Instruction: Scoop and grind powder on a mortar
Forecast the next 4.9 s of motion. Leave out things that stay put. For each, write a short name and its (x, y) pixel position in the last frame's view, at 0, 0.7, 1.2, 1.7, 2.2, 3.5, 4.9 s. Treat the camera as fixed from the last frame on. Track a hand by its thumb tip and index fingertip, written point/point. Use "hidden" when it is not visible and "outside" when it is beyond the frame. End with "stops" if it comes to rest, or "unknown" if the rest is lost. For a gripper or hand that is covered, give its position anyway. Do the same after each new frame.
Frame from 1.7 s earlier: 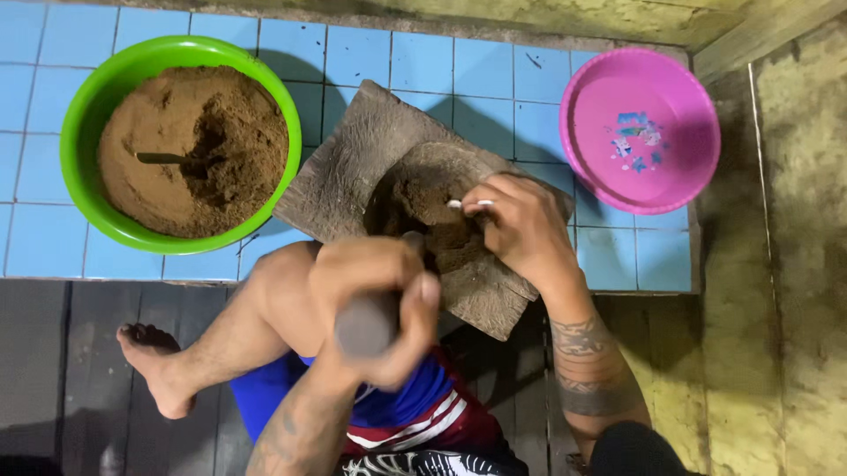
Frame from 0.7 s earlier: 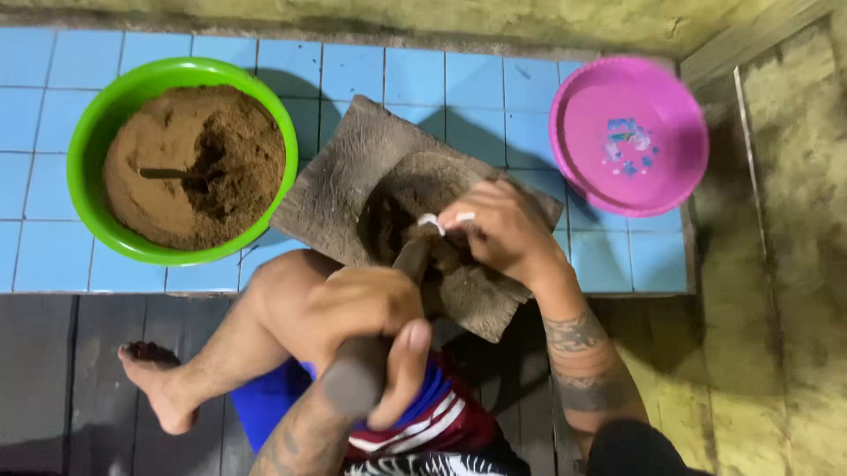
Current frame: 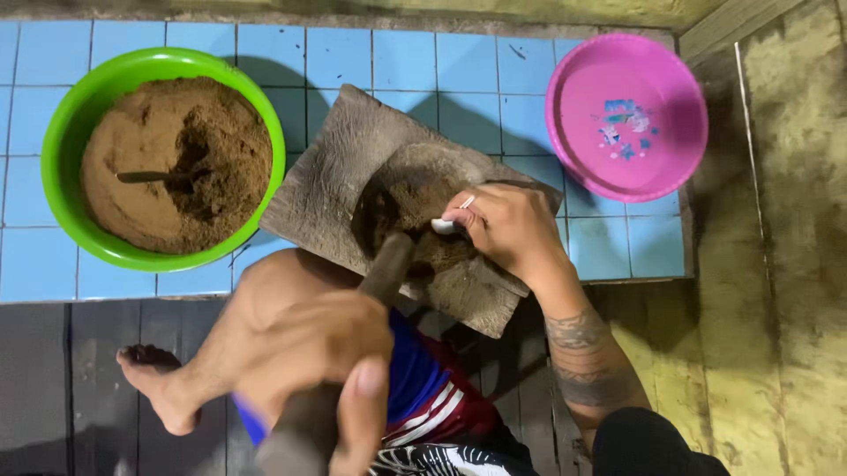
dark wooden pestle: (347, 344) (395, 288) (404, 287) (382, 309) (390, 355) (386, 272) (367, 319)
small white plastic spoon: (454, 214) (457, 199) (471, 198) (469, 196) (460, 194) (444, 217) (453, 207)
left hand: (377, 359)/(370, 392) (434, 282)/(405, 308) (441, 278)/(419, 310) (417, 314)/(413, 337) (445, 384)/(420, 407) (413, 256)/(400, 292) (407, 343)/(394, 367)
right hand: (460, 209)/(449, 217) (453, 199)/(451, 196) (467, 188)/(466, 193) (462, 189)/(458, 191) (457, 186)/(459, 194) (434, 219)/(438, 219) (444, 199)/(448, 206)

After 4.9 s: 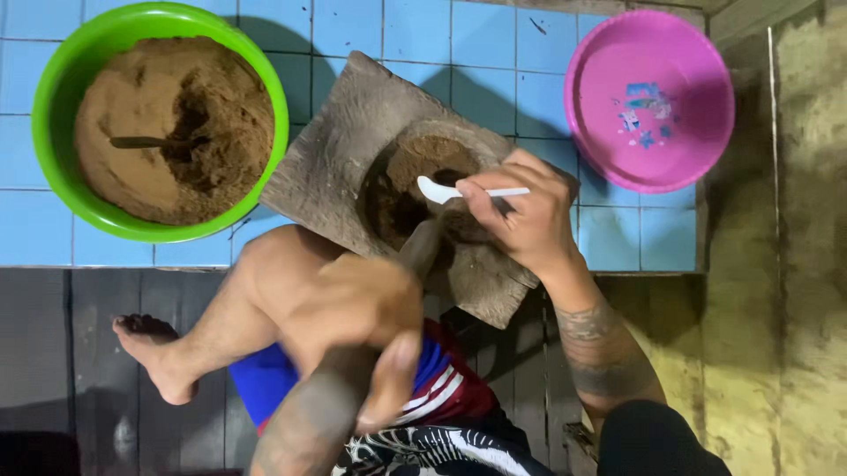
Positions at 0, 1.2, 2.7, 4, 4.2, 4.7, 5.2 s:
dark wooden pestle: (377, 311) (396, 258) (369, 263) (364, 266) stops
small white plastic spoon: (470, 193) (492, 180) (458, 169) (464, 213) (466, 219) (471, 209) (455, 199)
left hand: (420, 340)/(403, 362) (434, 250)/(416, 280) (397, 242)/(391, 277) stops
right hand: (461, 184)/(464, 191) (477, 175)/(483, 176) (469, 165)/(446, 178) (462, 219)/(464, 225) (474, 206)/(475, 218) (465, 219)/(472, 220) (449, 199)/(459, 204)

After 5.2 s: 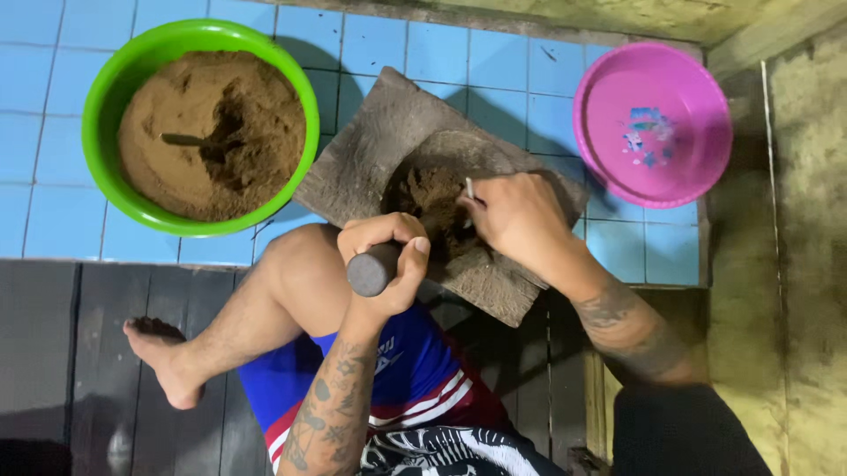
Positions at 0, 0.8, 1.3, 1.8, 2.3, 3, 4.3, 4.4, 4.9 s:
dark wooden pestle: (388, 254) (436, 248) (425, 256) (426, 269) (427, 266) (413, 251) (414, 269) (415, 268) (404, 253)
small white plastic spoon: (470, 201) (493, 167) (492, 165) (489, 168) (482, 171) (474, 194) (453, 168) (437, 181) (471, 170)
left hand: (424, 229)/(412, 264) (469, 267)/(448, 268) (462, 270)/(440, 293) (463, 262)/(454, 297) (460, 261)/(448, 291) (447, 249)/(436, 285) (441, 283)/(428, 305) (439, 283)/(430, 305) (425, 240)/(417, 272)
right hand: (464, 200)/(472, 206) (500, 160)/(489, 161) (489, 163)/(485, 157) (491, 166)/(478, 172) (485, 170)/(470, 172) (479, 206)/(468, 203) (452, 157)/(449, 165) (436, 174)/(433, 175) (476, 166)/(473, 163)

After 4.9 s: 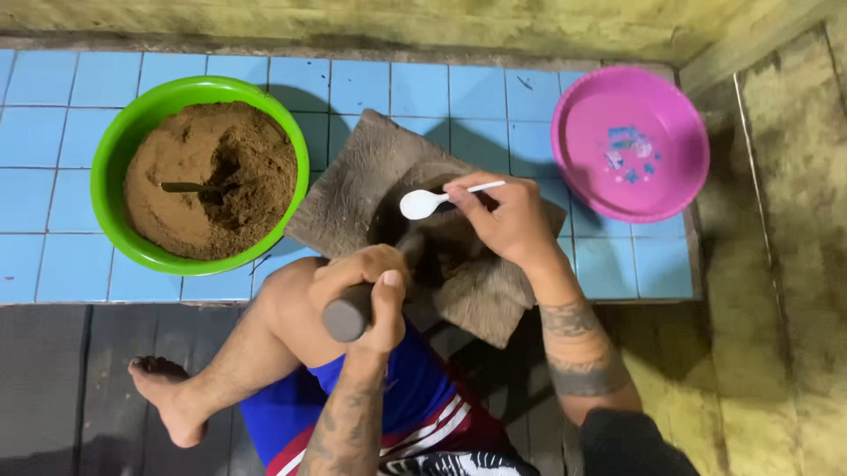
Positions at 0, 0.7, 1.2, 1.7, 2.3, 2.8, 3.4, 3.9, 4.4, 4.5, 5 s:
dark wooden pestle: (377, 280) (385, 322) (382, 324) (392, 320) (380, 280) (403, 288) (391, 283) (401, 287) (386, 293) (385, 295) (384, 303)
small white plastic spoon: (447, 197) (457, 192) (456, 209) (453, 201) (446, 199) (474, 189) (452, 207) (454, 204) (440, 213) (446, 213) (446, 218)
left hand: (395, 267)/(392, 297) (416, 334)/(400, 360) (406, 353)/(389, 375) (415, 349)/(405, 377) (406, 281)/(397, 312) (431, 288)/(413, 315) (410, 277)/(395, 305) (429, 295)/(422, 319) (410, 299)/(401, 325) (414, 299)/(404, 327) (414, 312)/(394, 340)
right hand: (451, 193)/(449, 190) (459, 185)/(455, 192) (456, 201)/(453, 209) (448, 193)/(448, 202) (449, 200)/(438, 203) (479, 182)/(474, 189) (450, 206)/(442, 213) (460, 199)/(446, 208) (454, 216)/(437, 226) (458, 214)/(449, 227) (443, 218)/(442, 231)

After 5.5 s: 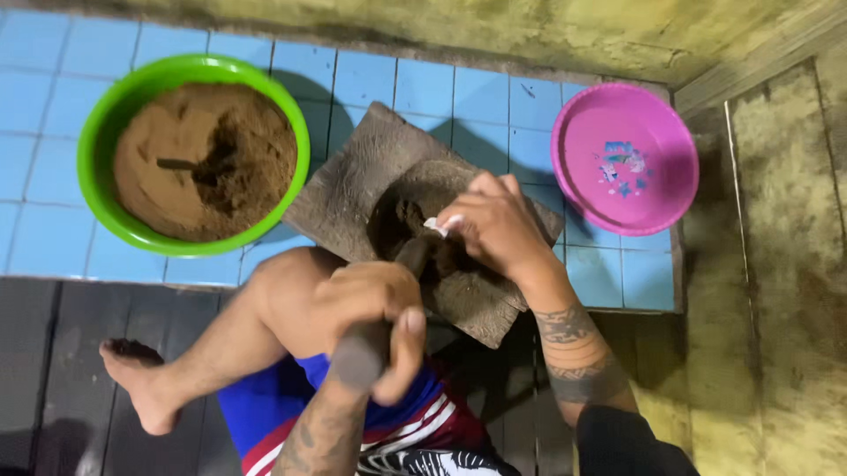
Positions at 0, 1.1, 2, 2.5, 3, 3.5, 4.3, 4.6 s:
dark wooden pestle: (389, 301) (404, 320) (398, 304) (405, 301) (406, 305) (401, 301) (390, 294) (388, 293)
small white plastic spoon: (442, 223) (448, 212) (438, 219) (428, 213) (429, 204) (445, 221) (482, 227) (466, 236)
left hand: (419, 308)/(408, 343) (427, 330)/(400, 360) (420, 309)/(416, 336) (424, 302)/(419, 331) (430, 303)/(423, 329) (430, 300)/(419, 329) (410, 290)/(401, 320) (407, 287)/(396, 321)
right hand: (441, 221)/(443, 228) (444, 223)/(436, 215) (431, 233)/(431, 224) (421, 218)/(423, 217) (416, 194)/(426, 201) (450, 216)/(437, 230) (478, 221)/(483, 225) (460, 234)/(466, 235)

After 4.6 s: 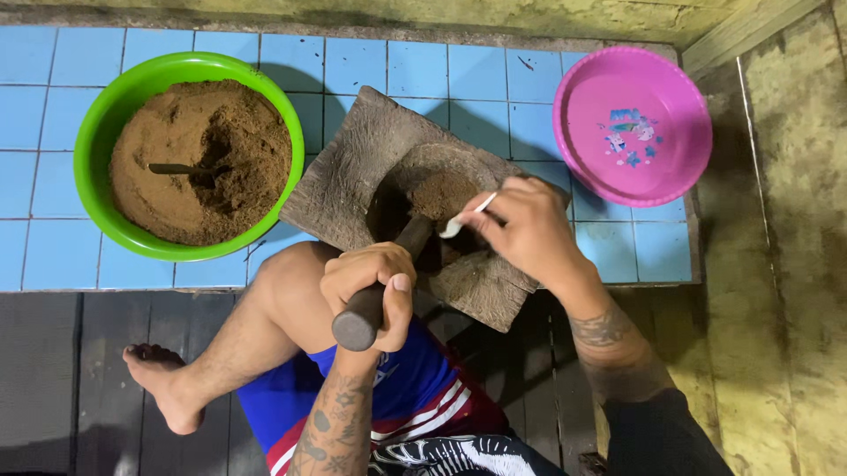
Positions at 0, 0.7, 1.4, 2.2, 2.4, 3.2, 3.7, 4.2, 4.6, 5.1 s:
dark wooden pestle: (388, 275) (386, 276) (385, 275) (385, 277) (387, 274) (385, 278) (375, 352) (382, 273) (380, 279) (382, 322)
small white plastic spoon: (467, 216) (491, 204) (465, 220) (461, 226) (470, 232) (481, 185) (474, 181) (460, 197) (472, 188) (455, 195)
left hand: (407, 268)/(396, 303) (406, 267)/(400, 302) (407, 268)/(401, 303) (406, 270)/(398, 302) (407, 269)/(401, 302) (406, 268)/(400, 303) (403, 403)/(388, 408) (406, 271)/(387, 307) (404, 267)/(391, 306) (409, 352)/(394, 369)
right hand: (461, 213)/(467, 215) (470, 203)/(486, 201) (447, 214)/(457, 221) (451, 216)/(454, 220) (458, 226)/(458, 227) (484, 167)/(481, 186) (473, 175)/(474, 178) (461, 199)/(454, 200) (482, 183)/(468, 192) (461, 205)/(441, 190)

